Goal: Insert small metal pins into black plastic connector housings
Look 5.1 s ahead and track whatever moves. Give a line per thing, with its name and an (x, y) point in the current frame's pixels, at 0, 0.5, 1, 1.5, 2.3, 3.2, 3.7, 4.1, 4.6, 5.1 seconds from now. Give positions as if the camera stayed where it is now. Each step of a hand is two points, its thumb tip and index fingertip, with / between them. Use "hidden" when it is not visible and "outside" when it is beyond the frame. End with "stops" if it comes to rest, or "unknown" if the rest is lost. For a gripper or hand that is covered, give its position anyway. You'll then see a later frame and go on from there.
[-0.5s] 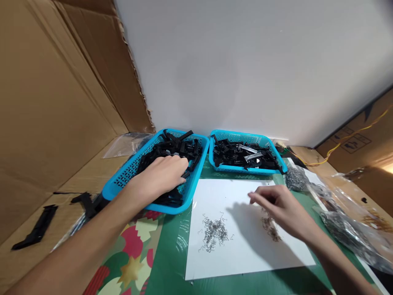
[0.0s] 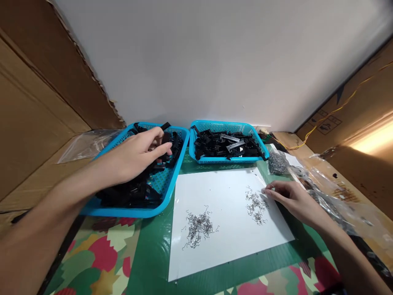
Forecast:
black plastic connector housing: hidden (229, 199) (218, 187) (216, 186) (221, 182) (226, 196) stops
thin metal rod tool: hidden hidden hidden (249, 199) (259, 194) hidden hidden hidden (251, 176) (242, 177)
right hand: (263, 189)/(265, 196) (250, 185)/(250, 188) (238, 181)/(240, 184) (234, 190)/(228, 190) (240, 186)/(239, 190) (236, 190)/(237, 195) (234, 190)/(235, 195) (234, 193)/(235, 198) (244, 175)/(242, 178) (234, 175)/(238, 180)

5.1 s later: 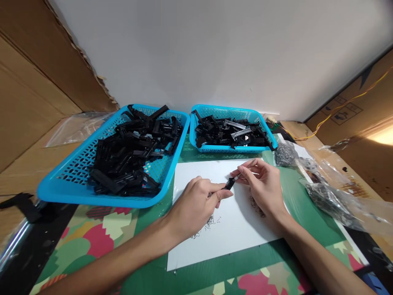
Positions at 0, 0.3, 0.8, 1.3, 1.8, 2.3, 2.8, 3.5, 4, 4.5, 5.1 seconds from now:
black plastic connector housing: (228, 185) (229, 185) (215, 170) (214, 169) (228, 182) (226, 173) (231, 179) (234, 185) (227, 187) (228, 188) (225, 192)
thin metal rod tool: (246, 168) (244, 170) (233, 191) (221, 213) (240, 193) (244, 203) (249, 214) (248, 204) (241, 195) (245, 168) (236, 175)
left hand: (230, 190)/(223, 208) (229, 189)/(221, 208) (224, 175)/(223, 165) (222, 177)/(224, 179) (231, 198)/(232, 200) (227, 189)/(233, 190) (226, 194)/(230, 181) (225, 194)/(225, 197) (227, 193)/(226, 188) (223, 195)/(226, 192) (225, 195)/(225, 197)
right hand: (238, 165)/(241, 171) (234, 167)/(240, 175) (231, 202)/(231, 211) (229, 212)/(223, 221) (232, 196)/(231, 185) (241, 186)/(241, 191) (239, 195)/(232, 198) (233, 198)/(231, 200) (234, 187)/(231, 190) (237, 175)/(233, 173) (226, 180)/(230, 185)

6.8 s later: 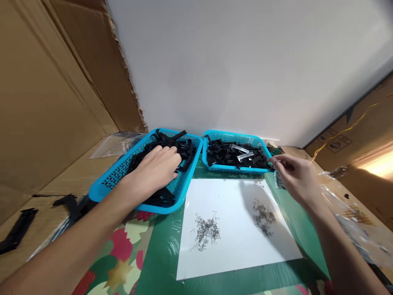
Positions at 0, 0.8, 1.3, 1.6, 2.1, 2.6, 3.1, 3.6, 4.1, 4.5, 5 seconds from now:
black plastic connector housing: hidden (199, 152) (243, 200) (232, 199) (231, 194) (231, 202) (235, 197) (237, 202) stops
thin metal rod tool: hidden hidden hidden hidden hidden hidden (262, 201) (252, 199) (250, 201) (250, 200) (252, 193)
left hand: (174, 168)/(174, 168) (201, 140)/(200, 140) (239, 190)/(232, 186) (238, 194)/(239, 198) (251, 201)/(247, 217) (229, 198)/(241, 198) (229, 204)/(225, 201) (233, 212)/(228, 211) stops
right hand: (270, 161)/(267, 165) (256, 195)/(254, 197) (258, 191)/(261, 196) (257, 193)/(259, 196) (249, 205)/(250, 208) (246, 202)/(246, 206) (253, 201)/(251, 205) (251, 200)/(250, 203) (250, 199)/(249, 203) (248, 198)/(249, 205) (255, 189)/(248, 189)

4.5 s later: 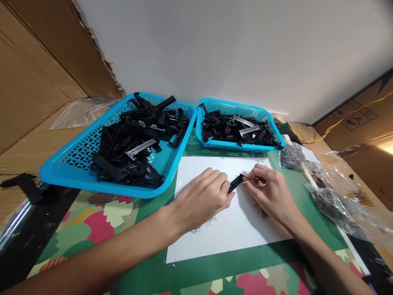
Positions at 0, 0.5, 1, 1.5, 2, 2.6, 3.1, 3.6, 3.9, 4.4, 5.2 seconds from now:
black plastic connector housing: (235, 184) (234, 183) (234, 183) (235, 182) (234, 182) (234, 182) (231, 176) (222, 152) (222, 153) (229, 168) (232, 174)
thin metal rod tool: (248, 182) (251, 174) (255, 166) (255, 166) (251, 166) (251, 166) (236, 189) (219, 215) (225, 205) (255, 185) (255, 217)
left hand: (231, 192)/(223, 193) (230, 192)/(225, 193) (230, 192)/(226, 193) (231, 191)/(227, 194) (231, 190)/(226, 194) (231, 191)/(227, 194) (230, 184)/(229, 184) (224, 162)/(217, 151) (224, 164)/(221, 153) (238, 179)/(240, 187) (253, 187)/(244, 190)
right hand: (246, 180)/(247, 187) (256, 171)/(247, 170) (246, 167)/(248, 172) (244, 170)/(244, 173) (243, 168)/(244, 178) (243, 168)/(246, 181) (269, 159)/(262, 163) (219, 215)/(214, 218) (222, 207)/(221, 213) (241, 182)/(241, 188) (250, 193)/(238, 186)

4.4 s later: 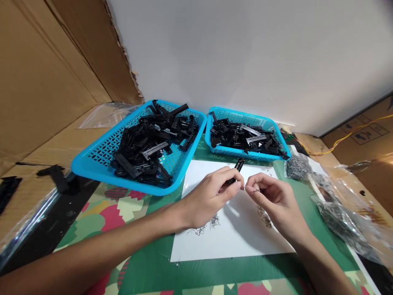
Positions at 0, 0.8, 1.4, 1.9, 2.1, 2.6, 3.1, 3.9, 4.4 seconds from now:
black plastic connector housing: (235, 172) (239, 177) (236, 174) (239, 172) (241, 179) (246, 185) (251, 186) (234, 190) (233, 193)
thin metal rod tool: (260, 190) (259, 221) (267, 210) (272, 212) (269, 217) (269, 221) (271, 211) (260, 188) (254, 177)
left hand: (244, 183)/(245, 191) (258, 191)/(249, 194) (256, 186)/(244, 193) (244, 188)/(249, 182) (249, 197)/(241, 169) (248, 206)/(253, 185) (249, 196)/(262, 195) (234, 195)/(238, 190) (234, 196)/(235, 195)
right hand: (247, 187)/(246, 192) (255, 197)/(244, 189) (253, 195)/(246, 181) (258, 193)/(255, 190) (256, 193)/(249, 194) (249, 203)/(244, 204) (253, 196)/(249, 199) (252, 191)/(238, 188) (244, 183)/(242, 188)

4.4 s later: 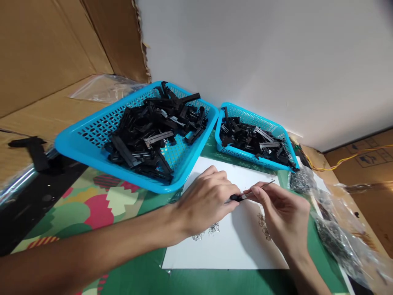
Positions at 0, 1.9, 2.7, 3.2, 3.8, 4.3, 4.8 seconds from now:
black plastic connector housing: hidden hidden (247, 182) (240, 185) (239, 190) stops
right hand: (252, 190)/(248, 195) (274, 194)/(269, 199) (271, 191)/(270, 198) (253, 191)/(253, 193) (251, 187)/(249, 192) (249, 189)/(248, 193) (248, 187)/(248, 193)

